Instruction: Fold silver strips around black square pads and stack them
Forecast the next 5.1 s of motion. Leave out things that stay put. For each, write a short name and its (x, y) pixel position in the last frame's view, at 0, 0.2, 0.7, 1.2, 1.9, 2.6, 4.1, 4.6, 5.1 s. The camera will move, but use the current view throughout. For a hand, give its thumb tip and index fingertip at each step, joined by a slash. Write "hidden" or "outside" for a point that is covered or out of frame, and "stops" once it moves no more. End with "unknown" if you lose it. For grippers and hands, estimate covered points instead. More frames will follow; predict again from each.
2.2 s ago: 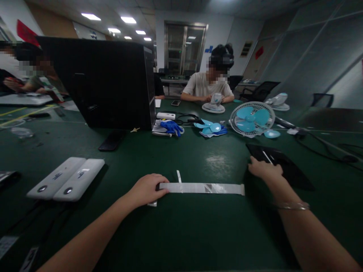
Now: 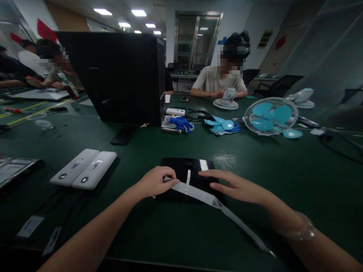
silver strip: (204, 197) (198, 185) (195, 184) (195, 188) (201, 188) (199, 189) (202, 180) (233, 160) (295, 162)
black square pad: (189, 177) (188, 177) (189, 178) (189, 178) (189, 178) (189, 178) (195, 170) (234, 154) (311, 167)
left hand: (178, 181)/(176, 184) (180, 176)/(177, 181) (178, 175)/(168, 185) (178, 183)/(171, 181) (177, 183)/(172, 179) (167, 158)/(167, 165) (159, 159)/(159, 156) stops
right hand: (212, 186)/(199, 174) (208, 198)/(193, 178) (209, 194)/(190, 184) (207, 196)/(188, 189) (230, 190)/(217, 173) (199, 204)/(182, 194) (204, 193)/(196, 167) (231, 165)/(235, 151) (286, 161)/(299, 165)

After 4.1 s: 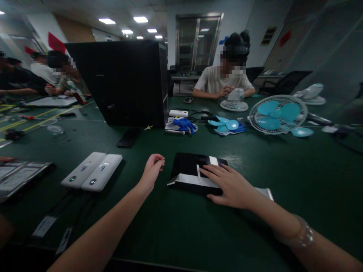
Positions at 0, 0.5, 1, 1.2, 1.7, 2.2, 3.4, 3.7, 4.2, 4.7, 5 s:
silver strip: (208, 182) (239, 161) (306, 162) (311, 163) (315, 165) (308, 160) (208, 185) (210, 186) (213, 190) (214, 194) (215, 195)
black square pad: (200, 172) (240, 155) (324, 168) (331, 170) (334, 171) (334, 171) (334, 171) (334, 171) (334, 171) (335, 170) (324, 171)
left hand: (163, 161)/(163, 158) (163, 161)/(164, 159) (164, 162)/(164, 159) (165, 162)/(165, 158) (164, 161)/(165, 158) (166, 161)/(166, 160) (184, 183)/(184, 186) (183, 183)/(184, 185) (184, 186)/(184, 188) stops
right hand: (209, 195)/(200, 169) (237, 166)/(241, 152) (296, 162)/(311, 165) (304, 164)/(321, 168) (312, 170)/(324, 172) (301, 164)/(307, 164) (217, 187)/(208, 178) (225, 173)/(219, 165) (272, 156)/(284, 158) (297, 160)/(316, 164) (290, 163)/(304, 166)

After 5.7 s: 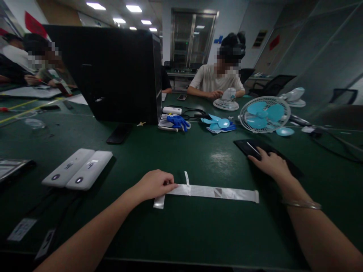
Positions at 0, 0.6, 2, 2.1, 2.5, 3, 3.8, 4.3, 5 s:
silver strip: (205, 191) (205, 215) (200, 180) (200, 180) (198, 180) (199, 181) stops
black square pad: (265, 157) (195, 167) (189, 171) stops
left hand: (177, 186)/(173, 189) (173, 209)/(172, 205) (176, 178)/(178, 175) (176, 180)/(178, 175) (175, 181)/(178, 175) (176, 181)/(177, 176) (175, 181)/(176, 176) (173, 171)/(173, 171) (170, 167)/(170, 165)
right hand: (249, 154)/(259, 149) (200, 187)/(191, 164) (203, 185)/(190, 178) (203, 185)/(190, 179) (200, 184)/(193, 179) (200, 185)/(192, 181) (199, 189)/(193, 187) (199, 189)/(194, 181) (200, 194)/(192, 169)

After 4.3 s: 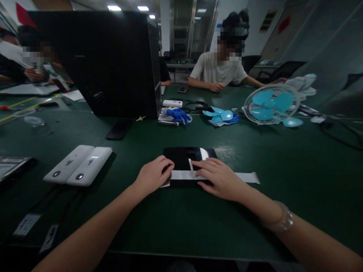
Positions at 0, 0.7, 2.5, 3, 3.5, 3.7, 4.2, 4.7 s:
silver strip: (201, 175) (203, 175) (294, 148) (301, 152) (297, 152) (287, 150) (212, 161) (204, 171)
black square pad: (191, 166) (191, 166) (312, 154) (316, 156) stops
left hand: (173, 166)/(174, 166) (170, 162)/(171, 160) (172, 168)/(173, 165) (173, 168)/(174, 166) (172, 169)/(173, 166) (172, 168)/(173, 165) (176, 171)/(169, 145) (178, 178)/(180, 167)
right hand: (201, 183)/(195, 176) (202, 189)/(193, 163) (292, 149)/(306, 155) (294, 155)/(309, 159) (291, 153)/(302, 152) (280, 148)/(289, 143) (221, 166)/(212, 154) (214, 176)/(204, 163)

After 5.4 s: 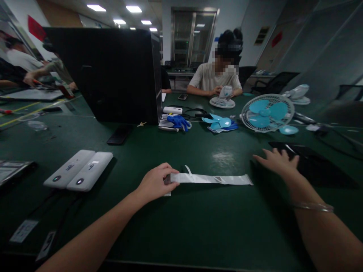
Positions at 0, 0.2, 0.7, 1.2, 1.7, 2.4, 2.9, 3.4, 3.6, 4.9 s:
silver strip: (205, 179) (205, 179) (206, 181) (206, 181) (208, 182) (210, 194) (210, 201) (198, 178) (199, 180) (201, 182)
black square pad: (311, 164) (311, 163) (309, 163) (276, 156) (274, 156) (200, 164) (190, 171) stops
left hand: (178, 183)/(179, 174) (178, 183)/(179, 174) (178, 184)/(180, 175) (178, 185)/(179, 175) (178, 187)/(181, 178) (178, 198)/(181, 187) (180, 199)/(181, 190) (178, 180)/(178, 175) (179, 181)/(180, 175) (176, 181)/(177, 178)
right hand: (254, 153)/(263, 150) (277, 154)/(294, 155) (280, 156)/(297, 159) (253, 155)/(264, 155) (256, 154)/(268, 150) (206, 184)/(198, 162) (201, 193)/(190, 170) (203, 187)/(191, 176) (203, 186)/(191, 179) (200, 194)/(191, 183)

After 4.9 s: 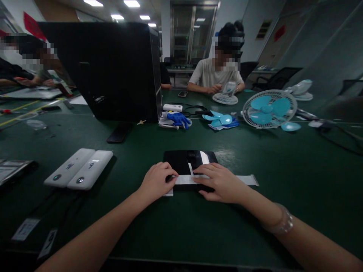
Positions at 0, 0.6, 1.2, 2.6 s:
left hand: (177, 179)/(178, 176) (182, 191)/(181, 182) (179, 176)/(178, 175) (162, 156)/(166, 160)
right hand: (201, 192)/(192, 181) (201, 190)/(191, 183) (202, 193)/(192, 166) (203, 192)/(194, 161)

